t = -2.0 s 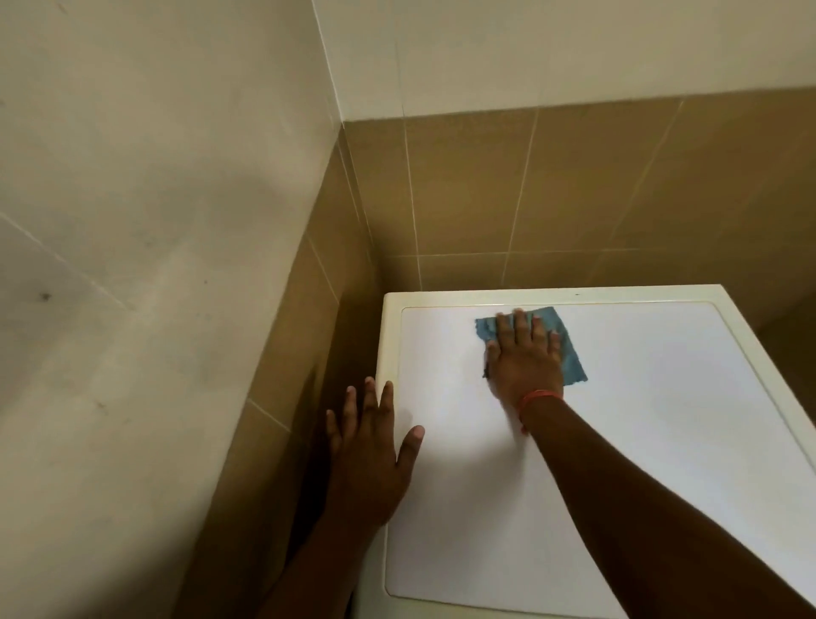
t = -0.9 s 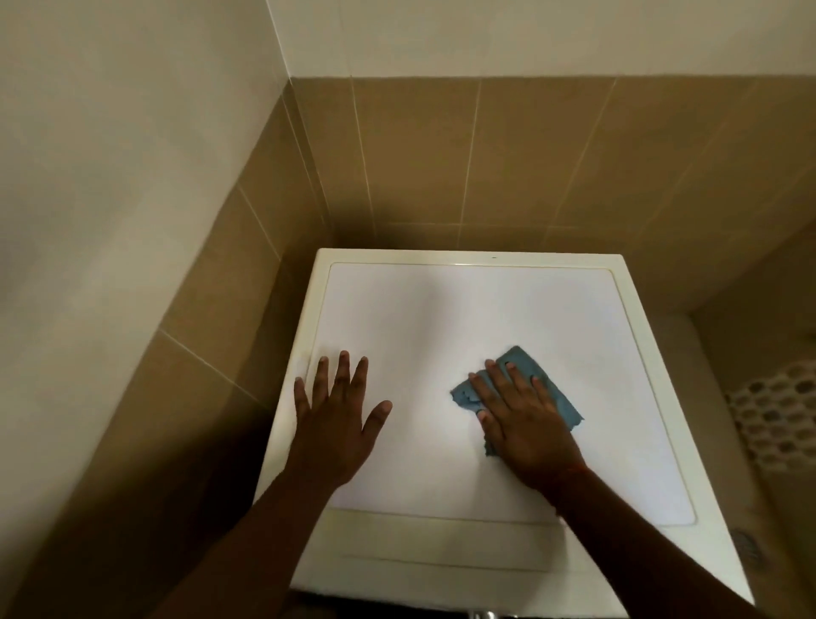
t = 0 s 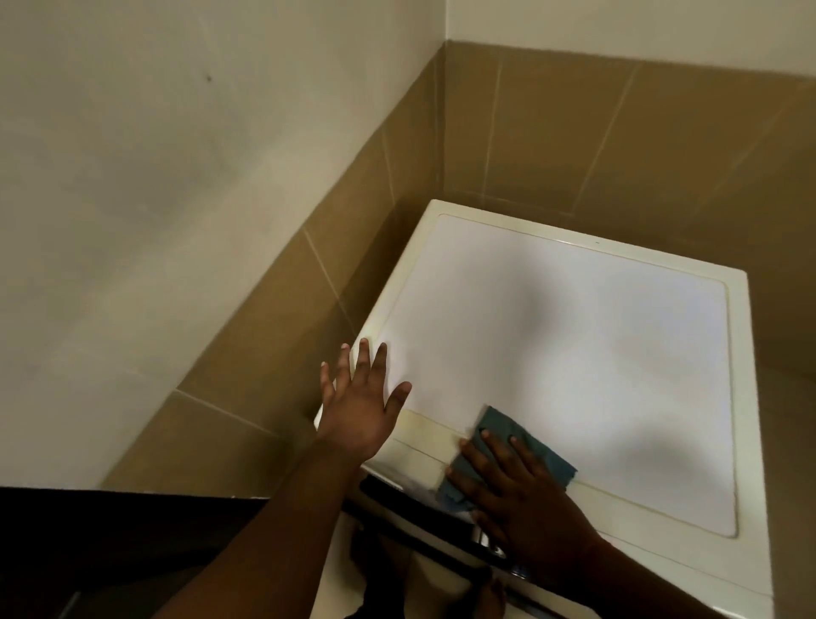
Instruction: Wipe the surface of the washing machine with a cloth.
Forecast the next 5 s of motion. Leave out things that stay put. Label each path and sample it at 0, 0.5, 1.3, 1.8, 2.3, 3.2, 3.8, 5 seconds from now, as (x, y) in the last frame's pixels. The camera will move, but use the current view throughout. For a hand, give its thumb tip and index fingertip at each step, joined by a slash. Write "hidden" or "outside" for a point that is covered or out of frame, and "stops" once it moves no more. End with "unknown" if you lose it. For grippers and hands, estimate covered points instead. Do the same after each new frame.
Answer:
blue cleaning cloth: (505, 462) (377, 396) (423, 258) (468, 274) (565, 315) (438, 357) (376, 373) (353, 419)
left hand: (405, 382)/(382, 340) (344, 356)/(329, 323) (352, 316)/(354, 288) (353, 309)/(352, 281) (395, 307)/(390, 279) (393, 382)/(370, 343) (329, 421)/(312, 380) (275, 467)/(273, 425)
right hand: (472, 512)/(455, 466) (337, 452)/(324, 424) (395, 260)/(401, 246) (443, 280)/(448, 260) (533, 310)/(549, 292) (413, 384)/(408, 353) (336, 398)/(338, 362) (337, 460)/(312, 432)

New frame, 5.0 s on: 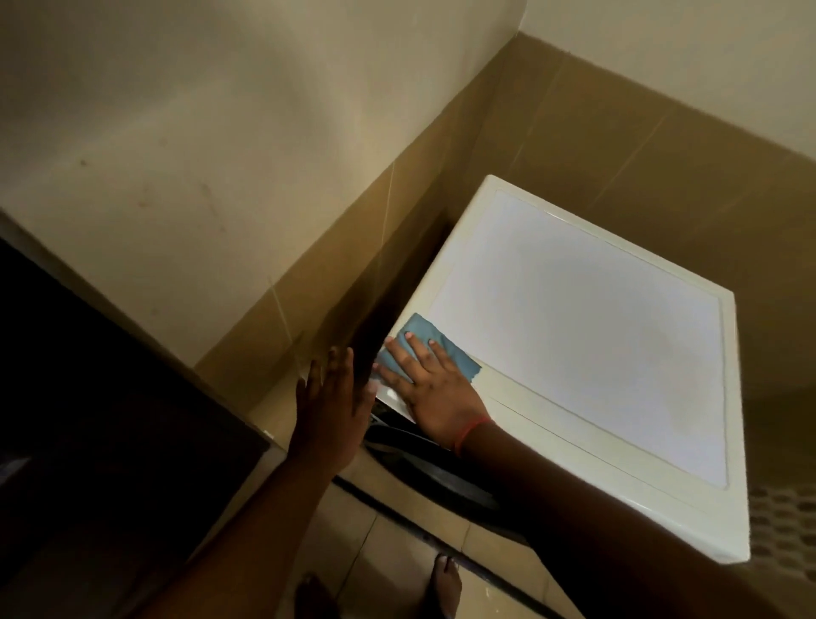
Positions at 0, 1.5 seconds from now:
blue cleaning cloth: (426, 355) (427, 415)
left hand: (371, 381)/(346, 348) (337, 455)/(298, 437)
right hand: (404, 392)/(382, 361) (450, 486)/(438, 453)

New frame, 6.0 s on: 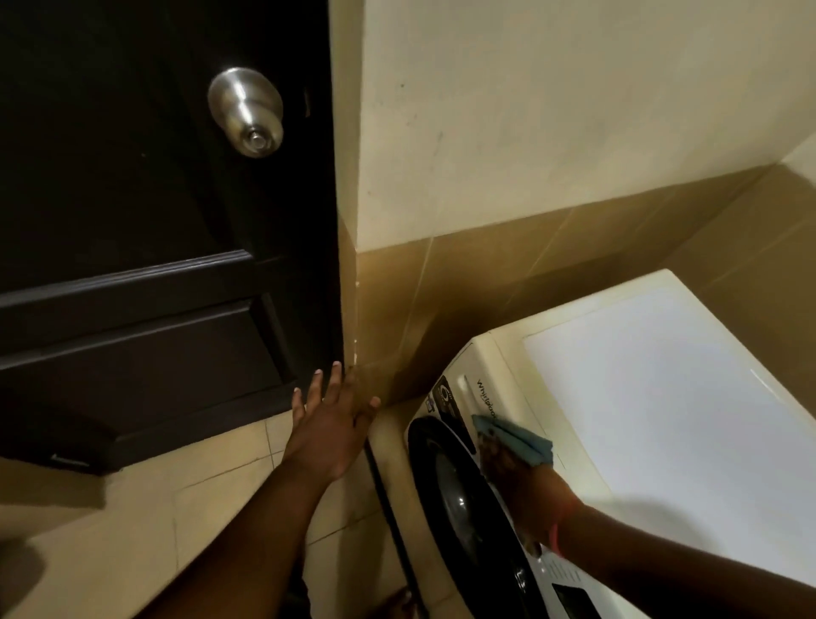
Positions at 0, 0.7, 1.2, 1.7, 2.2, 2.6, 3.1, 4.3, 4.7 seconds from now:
blue cleaning cloth: (514, 440) (574, 467) (580, 499) (609, 544) (532, 467) (496, 467) (510, 460) (546, 591) (582, 607)
left hand: (374, 399)/(352, 361) (513, 377)/(506, 334) (514, 387)/(537, 354) (537, 425)/(557, 388) (544, 405)/(571, 375) (558, 412)/(590, 390) (549, 418)/(581, 399) (596, 460)/(623, 432) (607, 452)/(634, 428)
right hand: (510, 519)/(496, 462) (533, 491)/(524, 450) (544, 517)/(542, 460) (567, 548)/(585, 490) (477, 460)/(555, 456) (496, 478)/(518, 495) (508, 465)/(526, 478) (558, 594)/(564, 599) (578, 609)/outside

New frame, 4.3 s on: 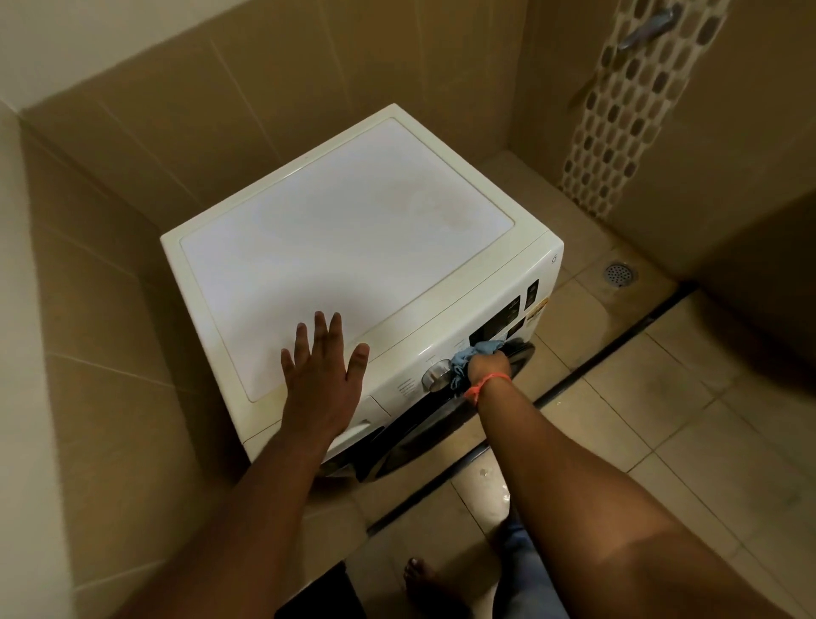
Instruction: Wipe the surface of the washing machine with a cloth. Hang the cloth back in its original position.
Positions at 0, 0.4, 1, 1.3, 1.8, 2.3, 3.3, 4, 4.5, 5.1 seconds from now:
blue cleaning cloth: (473, 361) (476, 337) (459, 325) (500, 292) (545, 253) (525, 317) (477, 314) (579, 261) (568, 263) outside
left hand: (363, 349)/(334, 312) (355, 341)/(328, 304) (409, 339)/(390, 301) (448, 294)/(422, 262) (472, 232)/(443, 209) (468, 232)/(438, 209) (400, 282)/(373, 253) (423, 261)/(393, 240) (520, 224)/(553, 243) outside
right hand: (473, 354)/(474, 346) (479, 343)/(484, 334) (467, 317)/(481, 315) (488, 296)/(517, 289) (555, 242)/(572, 248) (527, 307)/(521, 313) (473, 305)/(508, 309) (603, 231)/(572, 240) (615, 217)/(574, 216) outside

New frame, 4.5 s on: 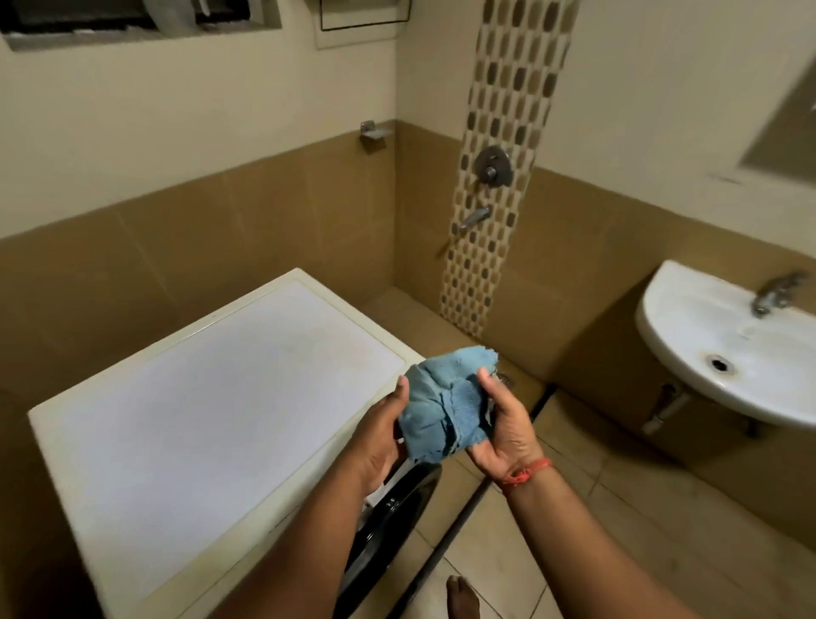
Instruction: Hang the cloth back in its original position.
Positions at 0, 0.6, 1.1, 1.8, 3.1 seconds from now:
blue cleaning cloth: (447, 403) (603, 398) outside outside outside
left hand: (409, 379)/(436, 388) (583, 345)/(584, 353) outside outside outside
right hand: (470, 371)/(446, 367) (626, 392)/(623, 376) outside outside outside

